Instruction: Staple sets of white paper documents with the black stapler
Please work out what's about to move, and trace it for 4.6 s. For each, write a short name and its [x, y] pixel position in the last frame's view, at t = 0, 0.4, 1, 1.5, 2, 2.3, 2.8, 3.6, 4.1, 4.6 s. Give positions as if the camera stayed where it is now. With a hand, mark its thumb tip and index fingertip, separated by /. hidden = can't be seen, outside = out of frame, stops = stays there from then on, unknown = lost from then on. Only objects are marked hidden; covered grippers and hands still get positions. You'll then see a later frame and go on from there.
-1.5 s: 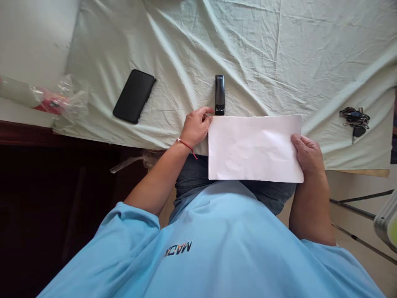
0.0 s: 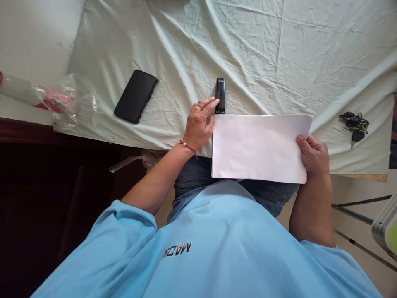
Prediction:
stack of white paper documents: [261, 147] [279, 150] [257, 125] [255, 131] [257, 131] [258, 128] [258, 128] [257, 133] [258, 130] [256, 127]
left hand: [213, 117]/[219, 102] [199, 131]/[209, 120] [209, 126]/[206, 132] [212, 125]/[201, 136] [215, 127]/[200, 138] [215, 131]/[204, 136] [212, 124]/[198, 137] [214, 119]/[201, 133] [212, 124]/[203, 131] [211, 123]/[203, 131]
right hand: [294, 136]/[293, 138] [306, 131]/[304, 135] [294, 126]/[294, 132] [292, 128]/[288, 129] [298, 126]/[294, 134] [297, 126]/[293, 132] [297, 125]/[292, 132] [300, 125]/[293, 134] [298, 126]/[293, 132] [294, 128]/[292, 131]

